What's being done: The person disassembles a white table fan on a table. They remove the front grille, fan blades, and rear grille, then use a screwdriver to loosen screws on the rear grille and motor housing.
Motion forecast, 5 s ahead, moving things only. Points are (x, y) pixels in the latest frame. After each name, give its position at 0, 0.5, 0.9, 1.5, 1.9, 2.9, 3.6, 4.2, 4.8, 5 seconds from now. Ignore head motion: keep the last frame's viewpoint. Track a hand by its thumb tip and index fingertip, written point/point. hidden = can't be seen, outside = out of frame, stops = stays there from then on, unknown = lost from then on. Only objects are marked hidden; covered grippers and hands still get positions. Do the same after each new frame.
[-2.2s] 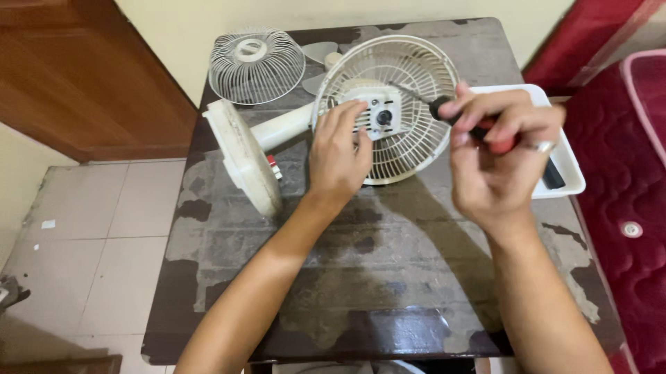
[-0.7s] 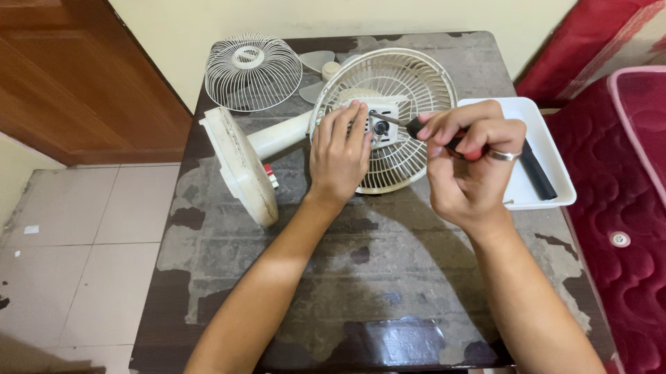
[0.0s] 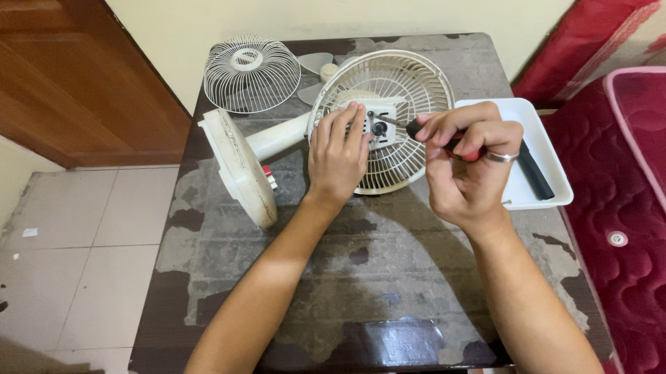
red and black screwdriver: (419, 131) (377, 146) (397, 151) (403, 154) (396, 149) (387, 131) (394, 133) stops
right hand: (433, 139)/(467, 142) (383, 187)/(398, 195) (391, 174)/(412, 150) (397, 189)/(418, 183) (400, 173)/(412, 173) (396, 151)/(398, 140) (385, 150)/(392, 146) (402, 150)/(416, 154) (399, 152)/(412, 152) (391, 166)/(406, 157)

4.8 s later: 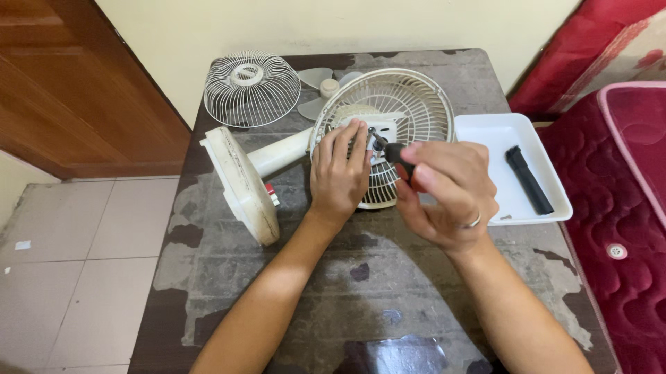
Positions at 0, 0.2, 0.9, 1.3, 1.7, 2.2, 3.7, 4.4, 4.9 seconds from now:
red and black screwdriver: (393, 153) (396, 156) (396, 157) (398, 151) (398, 149) (401, 149) (416, 164) (410, 159) (407, 156)
right hand: (400, 171)/(412, 172) (391, 185)/(407, 177) (382, 182)/(408, 176) (399, 174)/(409, 167) (411, 168)/(421, 158) (408, 170)/(425, 161) (419, 194)/(449, 167) (409, 186)/(426, 171) (413, 183)/(429, 163)

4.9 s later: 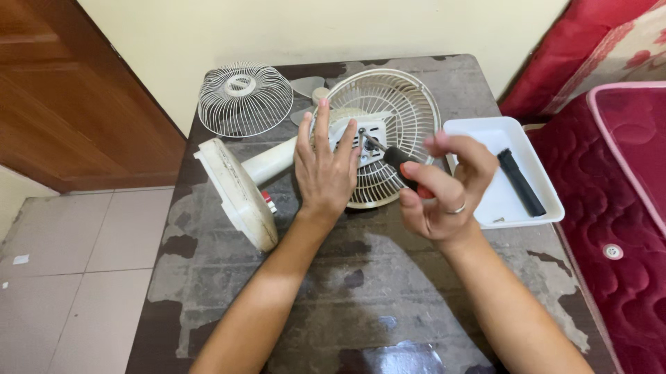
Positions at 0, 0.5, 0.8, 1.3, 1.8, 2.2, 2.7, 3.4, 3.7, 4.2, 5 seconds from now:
right hand: (403, 185)/(417, 165) (396, 170)/(420, 153) (404, 174)/(405, 158) (406, 173)/(416, 157) (401, 170)/(435, 160) (384, 181)/(409, 174) (383, 178)/(406, 167) (392, 156)/(428, 149) (400, 166)/(412, 152) (383, 178)/(405, 163) (390, 173)/(431, 165)

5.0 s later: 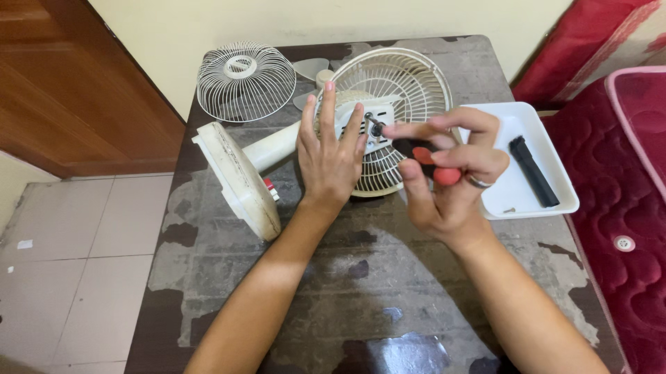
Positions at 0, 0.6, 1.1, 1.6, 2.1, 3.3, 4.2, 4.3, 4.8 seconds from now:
red and black screwdriver: (408, 148) (409, 134) (413, 143) (403, 144) (413, 145) (499, 141) (497, 145) (490, 150) (456, 194)
left hand: (364, 138)/(360, 107) (365, 136)/(362, 107) (367, 135)/(363, 106) (366, 138)/(364, 106) (367, 138)/(363, 108) (361, 111)/(355, 106) (368, 124)/(359, 118) (370, 124)/(362, 122) (392, 140)/(382, 138)
right hand: (400, 160)/(446, 152) (418, 160)/(450, 130) (403, 153)/(452, 141) (410, 166)/(435, 145) (427, 171)/(445, 155) (537, 98)/(549, 84) (516, 100)/(526, 88) (499, 102)/(503, 91) (406, 142)/(400, 126)

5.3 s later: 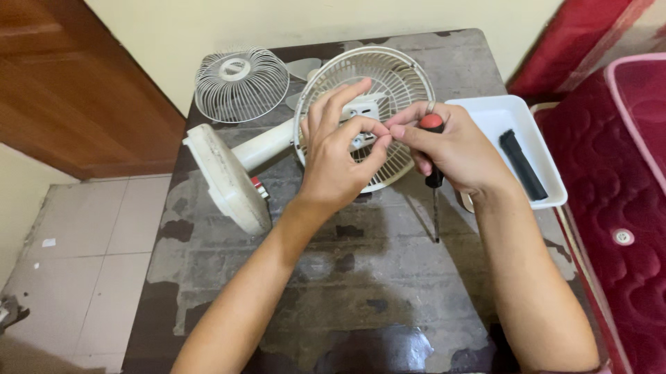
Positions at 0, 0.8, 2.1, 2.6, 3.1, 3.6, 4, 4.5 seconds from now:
red and black screwdriver: (434, 178) (612, 200) (440, 126) (466, 167) (502, 163) (515, 164) (522, 152) (520, 141)
white plastic rear fan grille: (365, 116) (365, 116) (362, 117) (365, 128) (381, 133) (384, 120) (390, 102) (472, 36)
small metal screw: (390, 132) hidden hidden hidden (480, 163) stops
left hand: (387, 142)/(381, 138) (470, 181)/(463, 152) (320, 126)/(290, 88) (311, 137)/(297, 106) (323, 142)/(308, 113) (319, 124)/(304, 100) (326, 116)/(301, 83) (403, 86)/(420, 31)
right hand: (392, 128)/(388, 130) (494, 159)/(490, 153) (411, 129)/(420, 114) (425, 123)/(433, 128) (446, 123)/(453, 131) (462, 102)/(462, 114) (481, 73)/(481, 82) (552, 38)/(531, 30)

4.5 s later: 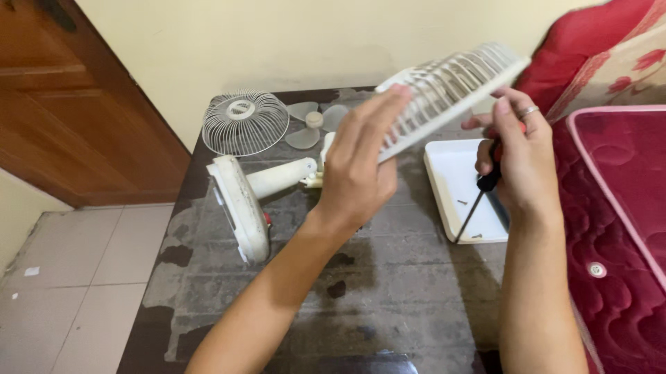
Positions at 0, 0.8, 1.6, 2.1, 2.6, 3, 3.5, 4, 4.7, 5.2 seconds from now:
red and black screwdriver: (487, 182) (452, 185) (446, 187) (421, 197) (392, 217) (392, 220) (395, 221) (393, 227) (397, 227) (409, 230)
white plastic rear fan grille: (442, 99) (408, 110) stops
white fan body with motor: (273, 181) (273, 181) (273, 181) (273, 181) (267, 180) (267, 180) (260, 179) (259, 175) (272, 182) (273, 182)
left hand: (389, 134)/(401, 95) (439, 124)/(448, 114) (438, 135)/(447, 117) (406, 144)/(415, 118) (343, 196)/(325, 149) (324, 182)/(328, 144) (340, 199)/(325, 156) (343, 199)/(323, 162) (358, 214)/(335, 161) (360, 215)/(334, 164)
right hand: (503, 103)/(489, 95) (467, 126)/(459, 128) (459, 137)/(446, 135) (422, 136)/(412, 139) (380, 163)/(373, 160) (381, 168)/(369, 166) (387, 167)/(374, 161) (379, 170)/(373, 164) (372, 170)/(374, 164) (373, 171)/(371, 173)

